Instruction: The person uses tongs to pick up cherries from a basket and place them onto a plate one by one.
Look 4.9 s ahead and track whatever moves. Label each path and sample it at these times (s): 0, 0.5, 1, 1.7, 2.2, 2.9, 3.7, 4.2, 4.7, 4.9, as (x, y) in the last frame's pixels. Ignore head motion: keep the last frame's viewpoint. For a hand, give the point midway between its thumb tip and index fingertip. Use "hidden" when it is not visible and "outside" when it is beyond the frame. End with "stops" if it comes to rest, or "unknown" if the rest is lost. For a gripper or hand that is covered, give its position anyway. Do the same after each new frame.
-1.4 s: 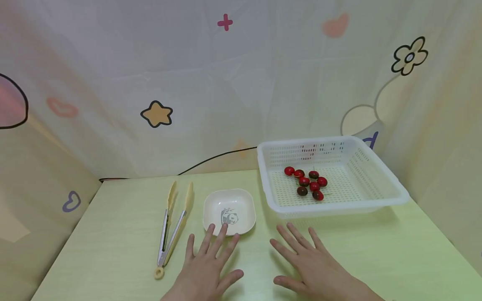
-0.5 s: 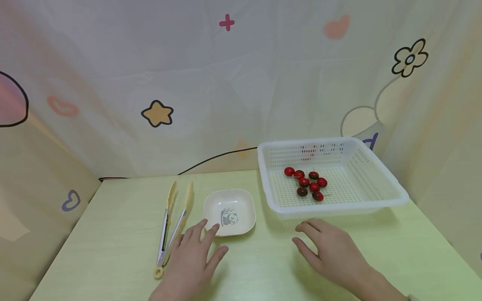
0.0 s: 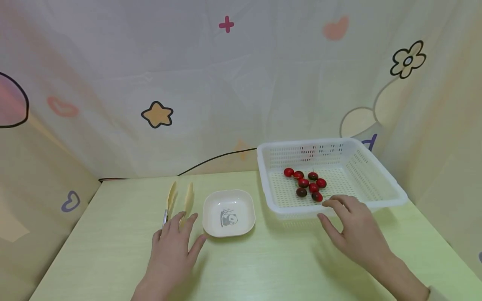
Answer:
yellow-tipped metal tongs: (174, 214) (174, 214) (174, 214) (174, 214) (174, 225) (173, 224) (175, 213) (197, 199) (208, 191) (214, 192)
left hand: (207, 220) (189, 215) (181, 214) (179, 217) (178, 226) (173, 223) (177, 213) (196, 202) (206, 194) (212, 193)
right hand: (318, 206) (334, 202) (342, 201) stops

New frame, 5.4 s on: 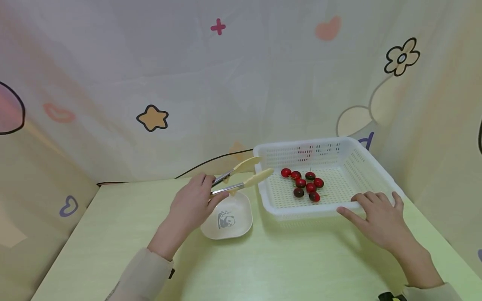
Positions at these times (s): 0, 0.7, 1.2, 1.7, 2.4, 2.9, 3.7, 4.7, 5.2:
yellow-tipped metal tongs: (223, 186) (248, 179) (258, 176) (268, 175) (276, 182) (277, 184) (276, 183) (263, 178) (246, 177)
dark red cherry: (298, 192) (298, 192) (298, 192) (298, 192) (298, 192) (298, 192) (300, 186) (301, 171) (289, 166)
left hand: (224, 186) (247, 182) (256, 182) (265, 179) (272, 185) (272, 187) (273, 188) (262, 184) (248, 182)

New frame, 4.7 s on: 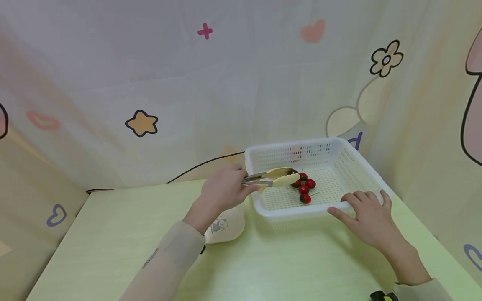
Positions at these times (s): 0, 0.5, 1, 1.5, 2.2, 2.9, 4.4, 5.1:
yellow-tipped metal tongs: (255, 180) (237, 179) (212, 187) (197, 197) (187, 213) (185, 218) (206, 188) (223, 177)
dark red cherry: (292, 172) (280, 167) (258, 167) (241, 175) (231, 193) (229, 211) stops
left hand: (253, 187) (239, 185) (217, 190) (202, 199) (193, 213) (191, 218) (209, 190) (226, 180)

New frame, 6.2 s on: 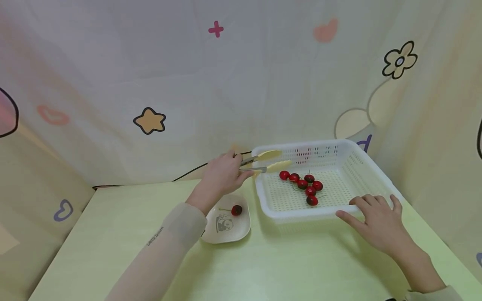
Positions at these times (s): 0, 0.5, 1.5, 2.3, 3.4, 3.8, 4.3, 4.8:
yellow-tipped metal tongs: (249, 166) (256, 163) (272, 165) (283, 166) (277, 173) (276, 173) (271, 169) (265, 164)
bright red cherry: (284, 175) (284, 175) (284, 175) (284, 175) (286, 173) (287, 172) (289, 168) (295, 155)
left hand: (248, 169) (254, 167) (263, 165) (270, 164) (268, 171) (268, 172) (267, 173) (262, 168)

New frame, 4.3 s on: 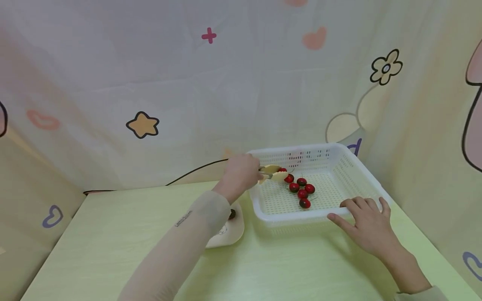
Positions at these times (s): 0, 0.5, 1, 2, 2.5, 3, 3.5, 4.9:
yellow-tipped metal tongs: (264, 172) (258, 167) (241, 167) (196, 192) (181, 209) (174, 221) (174, 220) (193, 193)
bright red cherry: (282, 171) (287, 158) (278, 152) (238, 170) (224, 188) (217, 203) (219, 216) (219, 216)
left hand: (260, 176) (255, 171) (241, 171) (198, 194) (183, 210) (177, 222) (175, 221) (198, 194)

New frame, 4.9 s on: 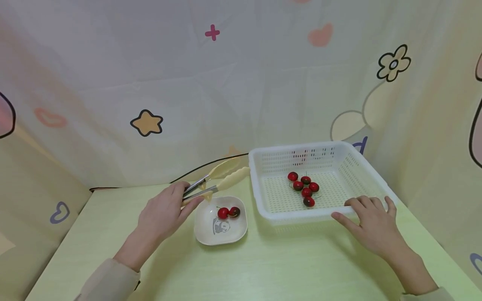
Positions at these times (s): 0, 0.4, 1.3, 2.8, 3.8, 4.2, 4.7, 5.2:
yellow-tipped metal tongs: (197, 191) (210, 183) (242, 169) (270, 170) (275, 174) (276, 174) (271, 170) (262, 168)
red and dark cherry: (293, 176) (293, 176) (293, 176) (293, 176) (293, 176) (292, 173) (294, 167) (294, 160)
left hand: (201, 192) (215, 185) (241, 173) (267, 172) (270, 177) (271, 176) (268, 173) (261, 171)

